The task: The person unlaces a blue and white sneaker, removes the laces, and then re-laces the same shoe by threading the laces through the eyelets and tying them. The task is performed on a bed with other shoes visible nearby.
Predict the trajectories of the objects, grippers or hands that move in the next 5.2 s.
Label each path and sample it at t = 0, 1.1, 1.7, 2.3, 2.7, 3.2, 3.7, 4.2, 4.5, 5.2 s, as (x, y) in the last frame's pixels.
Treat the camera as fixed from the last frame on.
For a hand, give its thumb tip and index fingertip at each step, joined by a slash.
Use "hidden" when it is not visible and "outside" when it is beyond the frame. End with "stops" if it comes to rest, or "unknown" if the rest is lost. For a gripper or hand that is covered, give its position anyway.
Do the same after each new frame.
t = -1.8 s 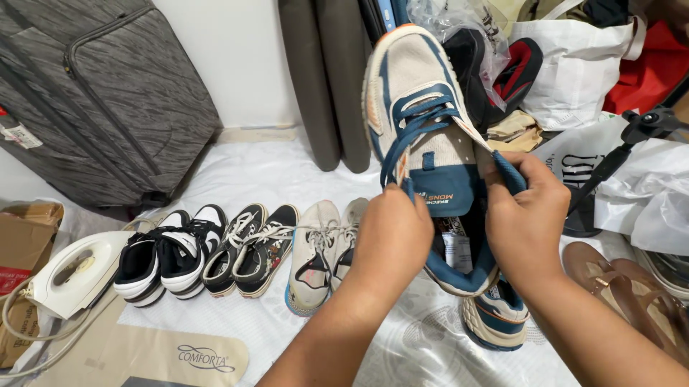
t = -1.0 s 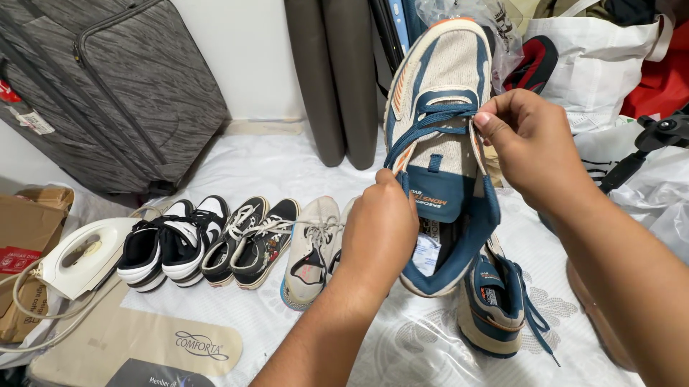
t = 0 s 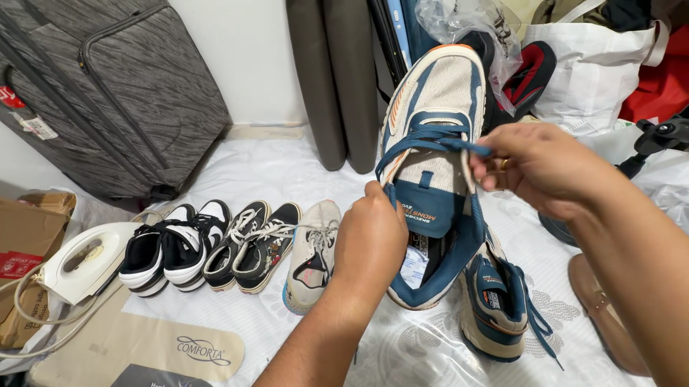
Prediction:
blue and white sneaker: (433, 174) (407, 178) (398, 202) (413, 204) (385, 198) (409, 205) (378, 199) (374, 185) (403, 163) (417, 165)
blue shoelace: (436, 141) (427, 128) (434, 155) (422, 155) (416, 153) (423, 160) (434, 142) (353, 143) (379, 125) (409, 120)
left hand: (397, 202)/(378, 203) (378, 204)/(361, 207) (371, 215)/(355, 221) (386, 219)/(369, 222) (363, 215)/(349, 219) (384, 218)/(367, 223) (347, 209)/(335, 216) (354, 207)/(342, 210) (388, 173)/(358, 183) (399, 133)/(399, 125)
right hand: (489, 136)/(487, 153) (459, 140)/(465, 166) (524, 136)/(535, 145) (448, 164)/(455, 170) (488, 160)/(528, 151) (432, 179)/(441, 162) (547, 162)/(565, 160) (429, 198)/(432, 188) (453, 179)/(454, 174) (466, 181)/(465, 170)

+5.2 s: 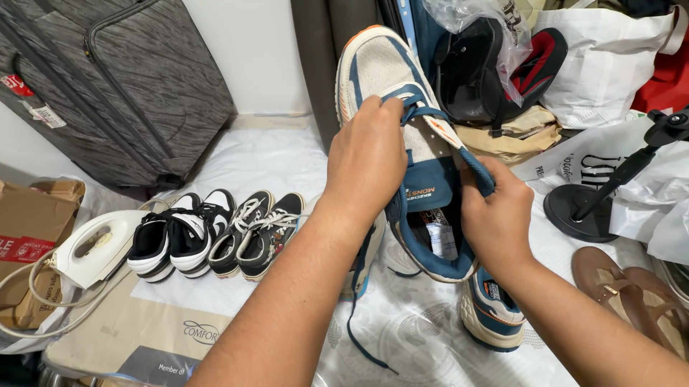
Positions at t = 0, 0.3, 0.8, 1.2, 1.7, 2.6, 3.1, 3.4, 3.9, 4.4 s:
blue and white sneaker: (418, 156) (417, 156) (445, 136) (452, 135) (439, 156) (430, 176) (429, 170) (430, 166) (422, 184) (430, 186)
blue shoelace: (409, 110) (409, 116) (441, 218) (434, 194) (431, 188) (403, 196) (402, 196) (407, 174) (382, 187) (394, 183)
left hand: (398, 123)/(399, 115) (409, 133)/(401, 117) (443, 328)/(400, 318) (396, 236)/(387, 232) (409, 123)/(413, 105) (394, 116)/(399, 111) (416, 138)/(387, 147) (362, 61)/(373, 98) (411, 98)/(396, 133) (378, 116)/(343, 156)
right hand: (466, 172)/(466, 161) (466, 173)/(464, 161) (498, 157)/(499, 148) (508, 153)/(510, 148) (491, 172)/(488, 161) (488, 192)/(482, 163) (497, 185)/(488, 156) (492, 188)/(488, 161) (477, 198)/(472, 173) (491, 203)/(487, 179)

